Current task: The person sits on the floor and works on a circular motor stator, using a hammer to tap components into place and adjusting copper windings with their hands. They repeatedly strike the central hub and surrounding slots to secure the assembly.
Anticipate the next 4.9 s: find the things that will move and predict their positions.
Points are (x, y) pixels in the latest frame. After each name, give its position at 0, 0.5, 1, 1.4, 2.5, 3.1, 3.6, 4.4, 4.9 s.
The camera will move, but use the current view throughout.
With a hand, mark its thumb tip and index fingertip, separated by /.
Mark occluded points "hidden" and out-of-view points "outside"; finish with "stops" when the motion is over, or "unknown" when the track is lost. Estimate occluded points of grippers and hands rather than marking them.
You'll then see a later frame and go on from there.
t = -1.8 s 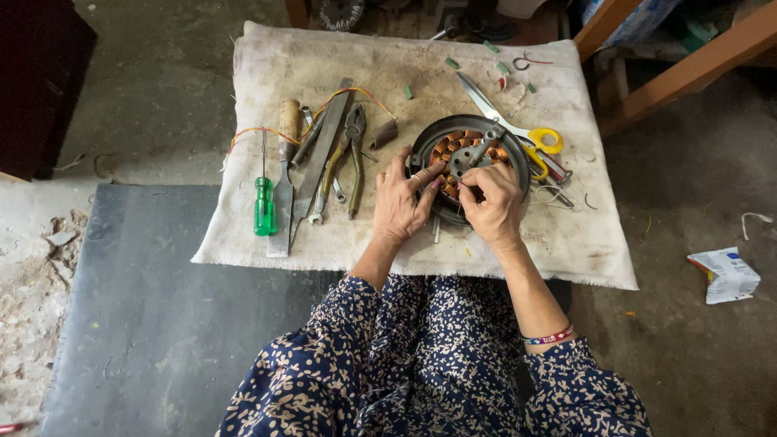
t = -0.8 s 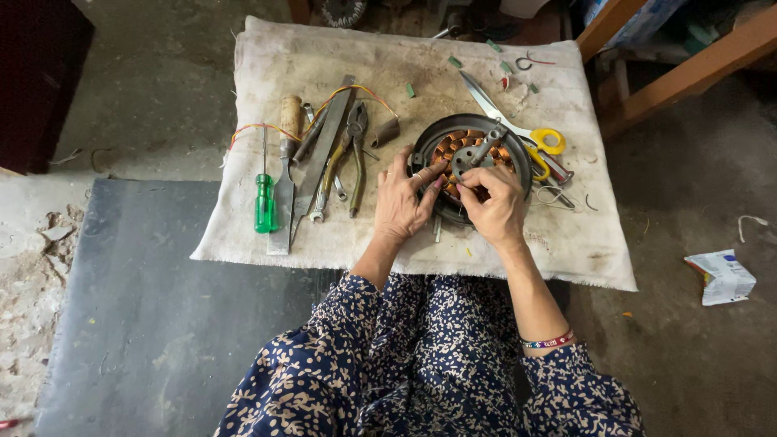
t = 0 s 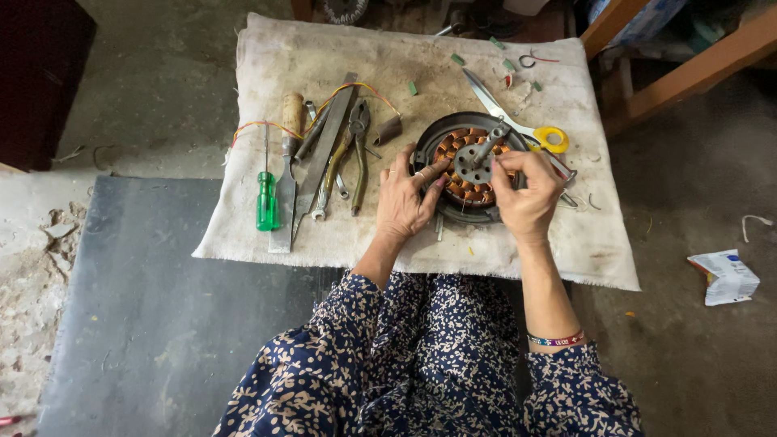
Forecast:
left hand: (442, 182)/(446, 162) (443, 187)/(448, 167) (426, 186)/(428, 160) (468, 246)/(463, 224) (443, 227)/(453, 203) (437, 221)/(444, 198) (460, 217)/(455, 190) (460, 208)/(458, 203) (464, 204)/(458, 201)
right hand: (498, 163)/(502, 167) (497, 176)/(505, 181) (500, 173)/(507, 178) (514, 175)/(519, 180) (484, 215)/(483, 212) (482, 207)/(490, 213) (490, 178)/(492, 168) (472, 179)/(482, 176) (484, 172)/(489, 171)

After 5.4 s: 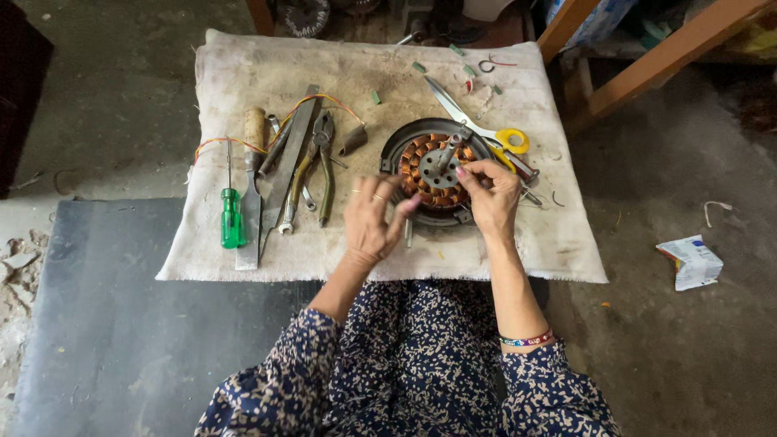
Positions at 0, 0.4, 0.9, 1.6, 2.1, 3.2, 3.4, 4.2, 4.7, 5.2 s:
left hand: (421, 206)/(404, 181) (405, 192)/(399, 157) (413, 198)/(402, 160) (411, 191)/(405, 156) (392, 185)/(392, 155) (421, 199)/(438, 198) (429, 198)/(447, 200) (423, 205)/(438, 201) (418, 206)/(430, 198) (404, 207)/(422, 197)
right hand: (460, 171)/(461, 168) (506, 161)/(506, 161) (492, 174)/(502, 178) (485, 176)/(499, 177) (524, 203)/(531, 192) (499, 202)/(507, 204) (509, 196)/(516, 203) (459, 204)/(456, 195) (449, 207)/(446, 201) (442, 208)/(441, 202)

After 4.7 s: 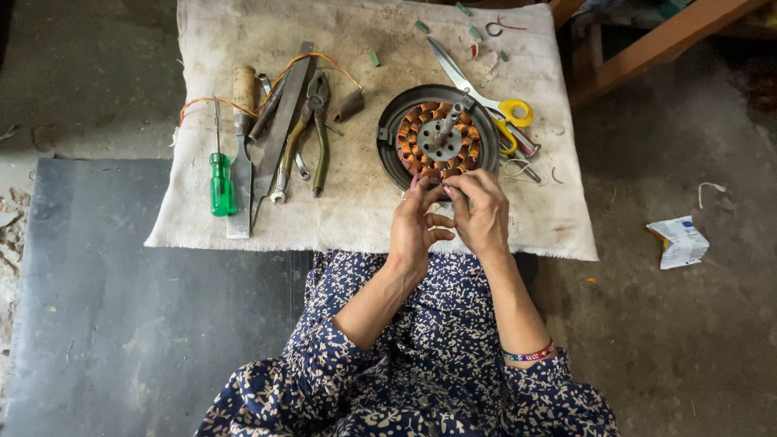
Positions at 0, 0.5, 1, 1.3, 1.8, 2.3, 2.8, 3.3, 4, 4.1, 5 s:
thin metal punch: (529, 172) (529, 172) (529, 172) (529, 172) (529, 172) (529, 172) (523, 171) (557, 159) (552, 163) (543, 186) (404, 58)
left hand: (418, 184)/(429, 175) (403, 185)/(421, 174) (400, 189)/(418, 178) (403, 192)/(418, 183) (405, 189)/(425, 179) (407, 189)/(372, 176) (383, 163)/(377, 147) (384, 158)/(377, 143) (441, 162)/(433, 138) (499, 186)/(493, 145) (424, 77)/(423, 73)
right hand: (450, 187)/(448, 179) (443, 188)/(442, 181) (442, 189)/(441, 184) (446, 194)/(443, 188) (448, 193)/(445, 187) (522, 195)/(530, 188) (524, 180)/(530, 172) (581, 167)/(586, 154) (559, 144)/(565, 124) (555, 154)/(554, 129) (530, 151)/(539, 147)

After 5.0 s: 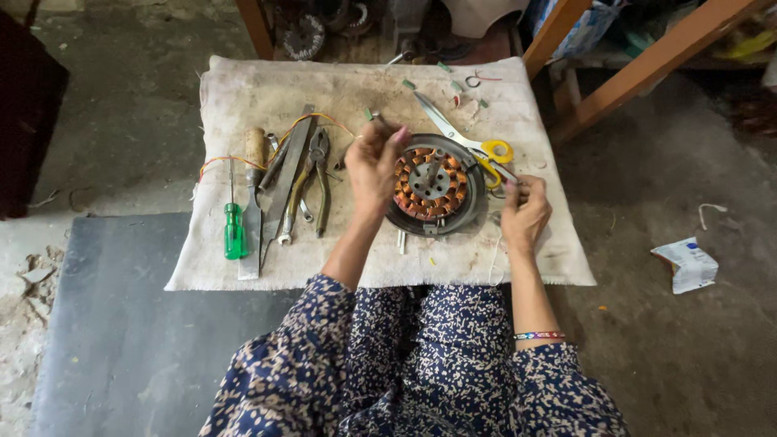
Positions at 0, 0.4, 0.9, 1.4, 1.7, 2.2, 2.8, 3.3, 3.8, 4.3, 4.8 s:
small hammer with red and silver handle: (500, 171) (500, 174) (499, 174) (499, 175) (500, 175) (502, 177) (495, 174) (496, 194) stops
thin metal punch: (379, 121) (418, 131) (424, 133) (420, 152) (420, 156) (417, 155) (418, 157) (419, 157) (418, 158) (421, 161) (424, 162)
left hand: (401, 133)/(400, 130) (427, 143)/(421, 141) (431, 145)/(425, 144) (423, 161)/(425, 147) (419, 168)/(422, 153) (413, 176)/(415, 159) (415, 176)/(415, 168) (414, 176)/(415, 163) (431, 186)/(441, 151) (443, 188)/(448, 180) (450, 181)/(459, 171)
right hand: (512, 185)/(520, 181) (508, 187)/(514, 183) (507, 188)/(511, 185) (505, 189)/(511, 186) (505, 190)/(511, 187) (510, 192)/(520, 180) (500, 193)/(506, 171) (495, 205)/(507, 194) stops

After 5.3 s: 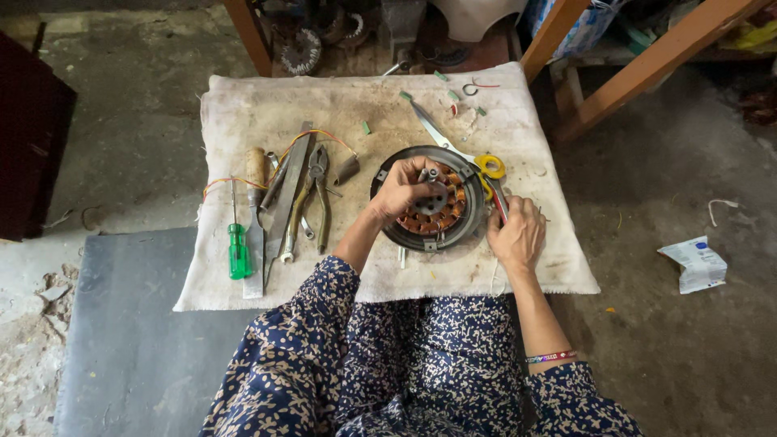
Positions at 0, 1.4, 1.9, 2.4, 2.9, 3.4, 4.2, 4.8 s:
small hammer with red and silver handle: (499, 204) (527, 205) (503, 121) (585, 122) (519, 119) (464, 156) (541, 125) (485, 140)
left hand: (439, 193)/(437, 183) (451, 183)/(454, 178) (456, 182)/(453, 191) (459, 183)/(457, 190) (460, 182)/(456, 188) (459, 182)/(459, 185) (459, 179)/(447, 188) (456, 181)/(453, 185)
right hand: (497, 211)/(509, 205) (525, 206)/(518, 208) (479, 136)/(492, 119) (539, 132)/(566, 112) (491, 125)/(502, 113) (448, 153)/(457, 144) (492, 136)/(498, 123) (459, 141)/(461, 134)

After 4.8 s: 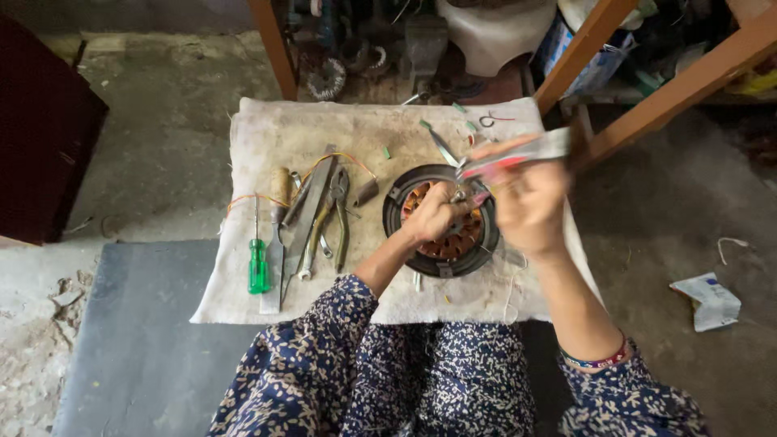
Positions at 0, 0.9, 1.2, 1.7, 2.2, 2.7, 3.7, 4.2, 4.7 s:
small hammer with red and silver handle: (514, 158) (489, 164) (640, 121) (637, 129) (638, 137) (624, 157) (519, 229) (515, 230) (516, 221)
thin metal punch: (456, 197) (451, 188) (449, 185) (450, 189) (449, 189) (451, 191) (436, 187) (434, 199) (427, 204)
left hand: (474, 200)/(471, 204) (468, 199)/(470, 193) (472, 191)/(462, 203) (471, 195)/(460, 205) (471, 192)/(458, 206) (472, 196)/(460, 204) (456, 190)/(459, 195) (456, 200)/(451, 208) (448, 198)/(449, 172)
right hand: (489, 158)/(490, 152) (470, 169)/(473, 165) (594, 134)/(605, 118) (583, 137)/(598, 118) (596, 143)/(607, 132) (582, 157)/(593, 138) (511, 232)/(518, 229) (502, 230)/(523, 219) (511, 224)/(527, 217)

